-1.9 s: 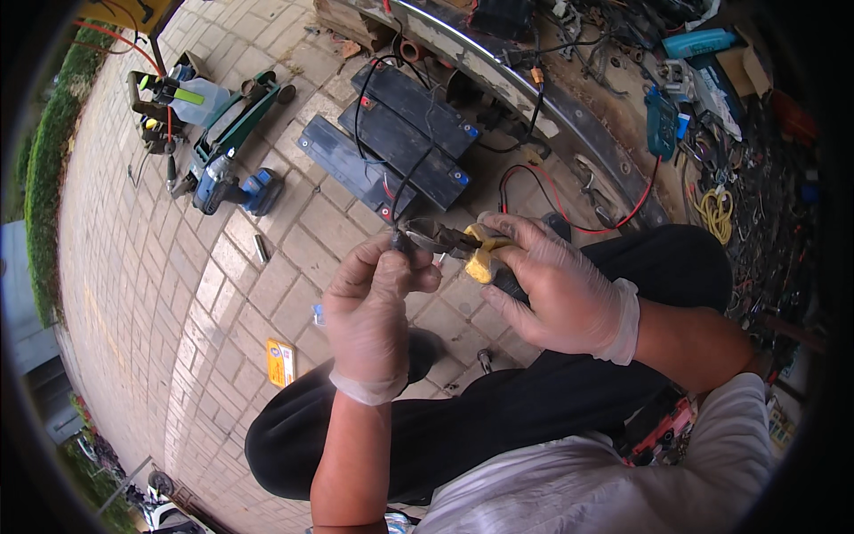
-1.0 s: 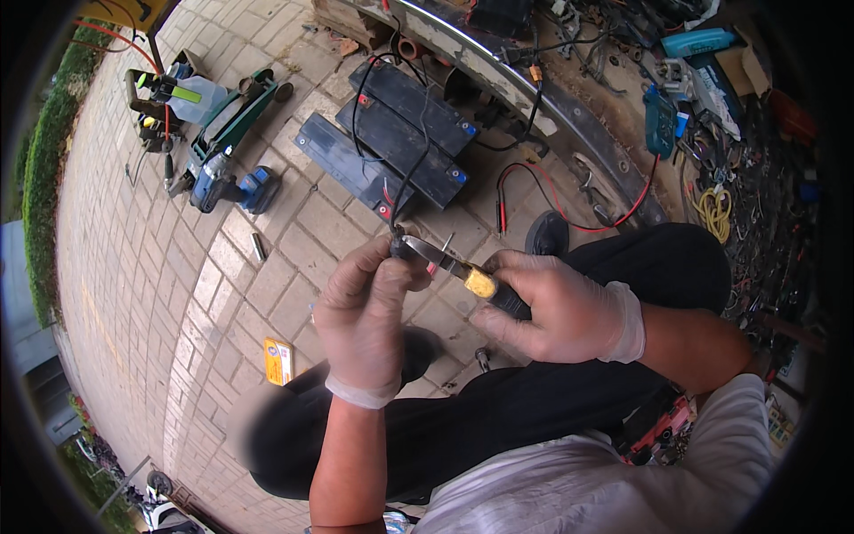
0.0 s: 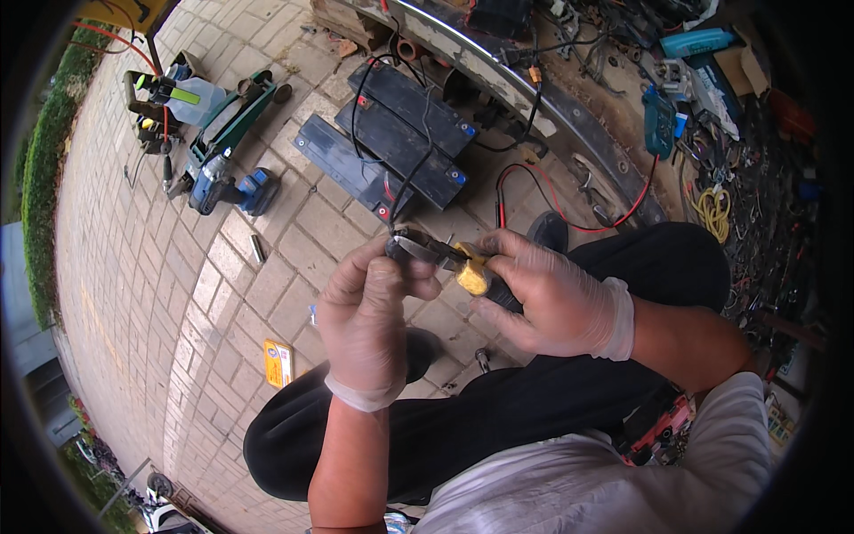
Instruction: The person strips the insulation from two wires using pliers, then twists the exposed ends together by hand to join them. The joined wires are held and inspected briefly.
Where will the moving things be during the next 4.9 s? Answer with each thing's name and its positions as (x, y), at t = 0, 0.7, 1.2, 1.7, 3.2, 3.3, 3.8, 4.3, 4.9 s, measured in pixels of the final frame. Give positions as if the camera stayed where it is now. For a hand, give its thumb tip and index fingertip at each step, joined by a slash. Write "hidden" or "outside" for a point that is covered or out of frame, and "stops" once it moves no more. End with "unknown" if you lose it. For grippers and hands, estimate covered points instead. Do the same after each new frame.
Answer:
yellow and black cutting pliers: (471, 271) (494, 234) (425, 211) (429, 197) (479, 261) (479, 261) (481, 267) (480, 249) (486, 218)
small black plug connector: (396, 250) (396, 260) (417, 269) (421, 252) (398, 246) stops
black cable with red and white wires: (399, 198) (418, 217) (437, 140) (425, 132) (406, 179) stops
left hand: (383, 265)/(401, 241) (405, 263)/(400, 247) (422, 282)/(409, 261) (422, 265)/(422, 240) (402, 260)/(394, 230) (400, 259)/(398, 229) (396, 261)/(395, 222) (397, 256)/(381, 220) (405, 262)/(383, 228)
right hand: (481, 311)/(477, 273) (493, 287)/(490, 281) (439, 256)/(422, 219) (442, 231)/(423, 191) (497, 298)/(473, 281) (497, 299)/(475, 288) (501, 319)/(487, 315) (504, 295)/(483, 274) (525, 237)/(510, 216)

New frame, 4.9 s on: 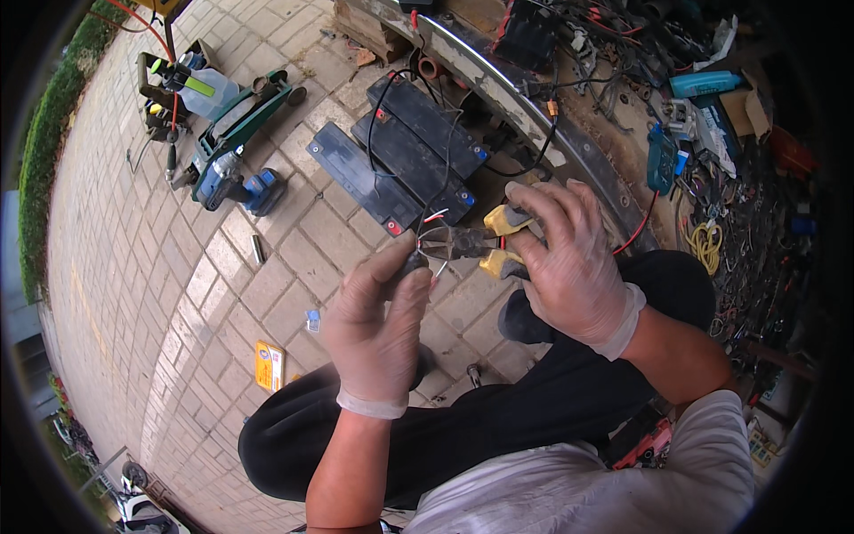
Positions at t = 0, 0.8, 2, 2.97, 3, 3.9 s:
yellow and black cutting pliers: (499, 243) (496, 246) (486, 273) (492, 283) (491, 283) (504, 263)
small black plug connector: (415, 262) (413, 264) (408, 267) hidden hidden (432, 270)
black cable with red and white wires: (432, 202) (430, 205) (424, 209) (412, 219) (411, 220) (437, 205)
left hand: (424, 279)/(406, 246) (421, 277)/(405, 250) (416, 280)/(403, 254) (403, 258)/(426, 259) (403, 258)/(426, 259) (424, 283)/(428, 251)
right hand: (533, 262)/(522, 243) (532, 262)/(521, 243) (510, 305)/(501, 279) (516, 296)/(507, 280) (516, 295)/(507, 280) (529, 290)/(519, 264)

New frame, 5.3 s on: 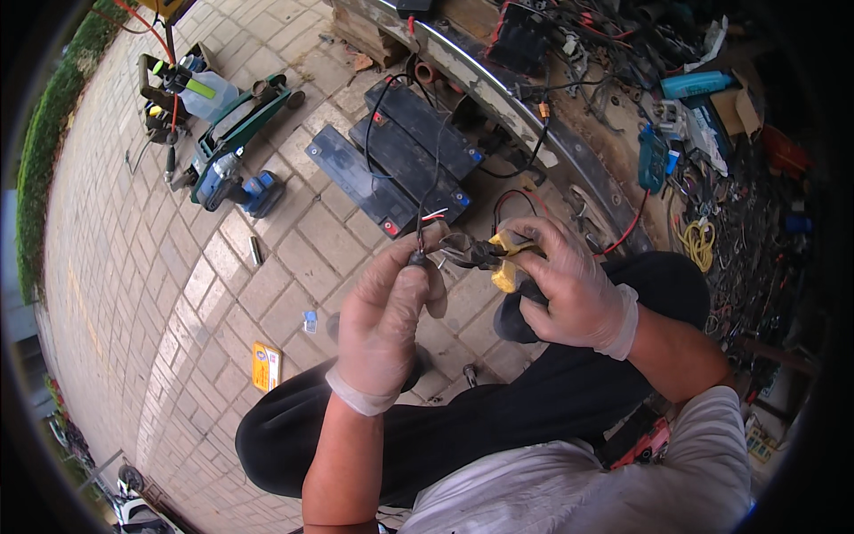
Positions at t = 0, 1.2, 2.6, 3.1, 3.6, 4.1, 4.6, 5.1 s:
yellow and black cutting pliers: (503, 262) (545, 218) (463, 182) (472, 190) (469, 198) (498, 181) (491, 270) (481, 283)
black cable with red and white wires: (426, 199) (430, 206) hidden (433, 221) (434, 228) (438, 217) (439, 202) (446, 202)
left hand: (421, 269)/(438, 233) (407, 273)/(423, 252) (423, 226)/(428, 226) (413, 217)/(433, 214) (407, 214)/(426, 219) (426, 260)/(425, 234) (417, 260)/(408, 227) (417, 263)/(409, 227)
right hand: (532, 293)/(510, 264) (526, 260)/(514, 235) (452, 235)/(447, 233) (453, 236)/(450, 224) (455, 242)/(453, 236) (486, 228)/(481, 221) (501, 316)/(481, 295) (489, 323)/(487, 322)

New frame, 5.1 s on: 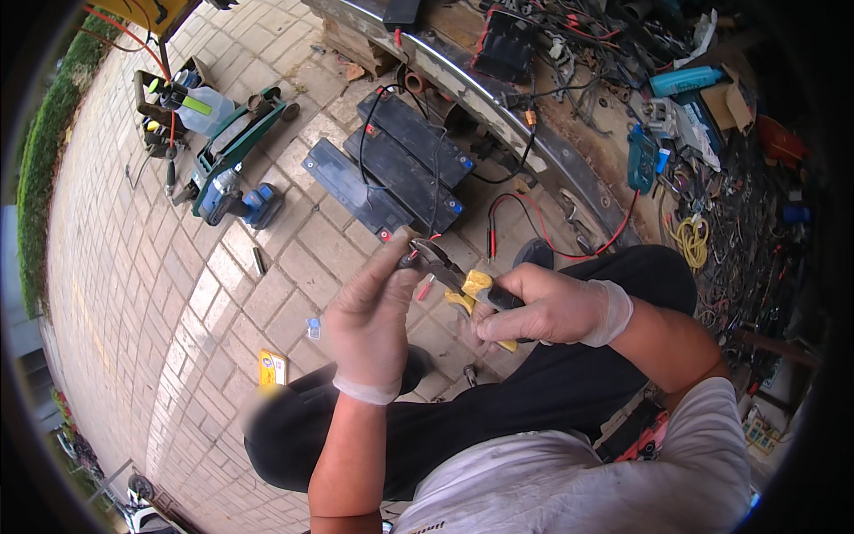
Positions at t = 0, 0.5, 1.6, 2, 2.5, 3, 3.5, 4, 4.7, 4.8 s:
yellow and black cutting pliers: (470, 291) (466, 277) (465, 272) (465, 285) (476, 293) (476, 294) (468, 284) (465, 281) (471, 241) (473, 244)
small black plug connector: (406, 260) (398, 250) (397, 254) (393, 260) (402, 261) (408, 267) (407, 257) (396, 253) (441, 273) (441, 277)
black cable with red and white wires: (434, 216) (431, 211) (421, 206) (417, 210) (428, 212) (434, 218) (437, 212) (475, 172) stops
left hand: (408, 275)/(400, 241) (400, 263)/(389, 232) (401, 266)/(388, 241) (394, 270)/(386, 241) (402, 273)/(396, 245) (398, 278)/(401, 249) (408, 270)/(404, 241) (396, 266)/(395, 239) (446, 284)/(438, 260) (449, 289)/(441, 264)
right hand: (478, 329)/(477, 327) (481, 320)/(463, 306) (477, 301)/(468, 267) (470, 319)/(466, 297) (487, 340)/(490, 327) (493, 336)/(495, 326) (485, 328)/(476, 310) (465, 320)/(468, 306) (463, 282)/(458, 244) (464, 277)/(458, 243)

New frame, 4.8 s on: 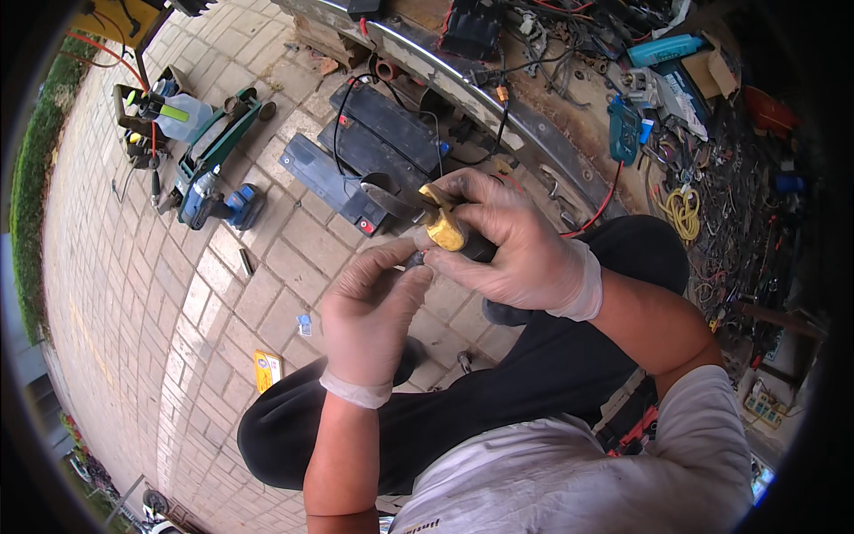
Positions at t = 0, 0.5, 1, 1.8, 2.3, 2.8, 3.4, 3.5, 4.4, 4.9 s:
yellow and black cutting pliers: (442, 223) (464, 197) (464, 203) (431, 204) (433, 189) (427, 197) (516, 157) (519, 160) (510, 138) (507, 126)
small black plug connector: (414, 260) (409, 261) (399, 257) (404, 252) (417, 248) (374, 204) (359, 189) (357, 195) (364, 205) (364, 205)
left hand: (422, 272)/(413, 247) (409, 272)/(411, 247) (405, 267)/(404, 236) (417, 269)/(392, 236) (377, 244)/(392, 232) (408, 254)/(410, 246) (356, 199)/(346, 189) (356, 206)/(347, 193) (416, 263)/(426, 231) (417, 256)/(413, 239)
right hand: (434, 259)/(425, 223) (434, 252)/(426, 228) (437, 243)/(428, 220) (422, 247)/(413, 219) (428, 237)/(423, 214) (428, 237)/(425, 226) (501, 206)/(499, 197) (505, 209)/(501, 199) (495, 193)/(494, 192) (491, 186)/(491, 191)

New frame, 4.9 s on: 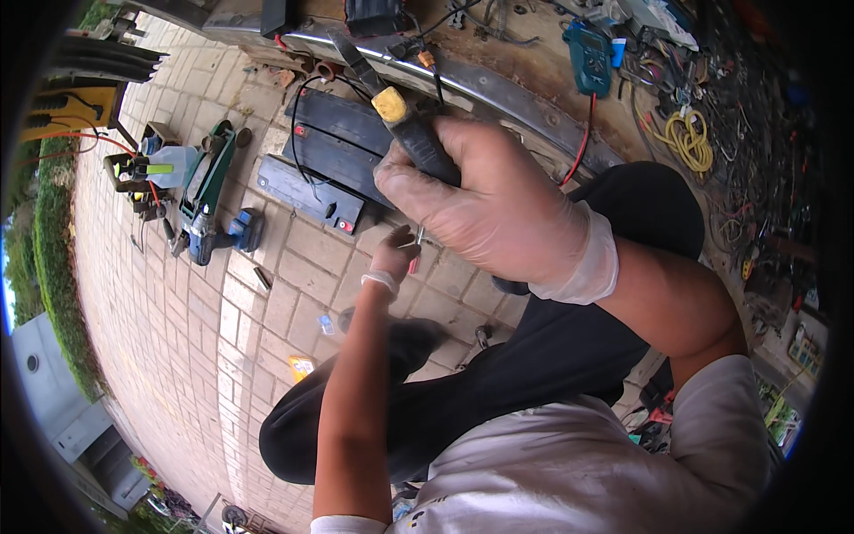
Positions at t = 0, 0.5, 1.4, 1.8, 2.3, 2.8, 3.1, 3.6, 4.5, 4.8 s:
yellow and black cutting pliers: (391, 107) (390, 134) (328, 175) (359, 146) (342, 166) (392, 218) (389, 221) (388, 244) (386, 215) (385, 218)
black cable with red and white wires: hidden (345, 208) (329, 236) (334, 201) (341, 222) (296, 194) (300, 198) (294, 211) (299, 192) (298, 194)
left hand: (413, 239)/(408, 223) (363, 263)/(366, 251) (357, 269)/(340, 256) (348, 243)/(326, 211) (346, 239)/(347, 213) (291, 247)/(298, 226) (304, 254)/(304, 233) (305, 257)/(308, 249) (291, 248)/(300, 227) (292, 249)/(301, 224)
right hand: (386, 180)/(397, 182) (389, 195)/(387, 187) (335, 248)/(328, 233) (357, 212)/(352, 197) (342, 215)/(331, 207) (423, 248)/(391, 217) (422, 246)/(391, 219) (412, 277)/(390, 256) (418, 240)/(394, 212) (409, 244)/(396, 217)

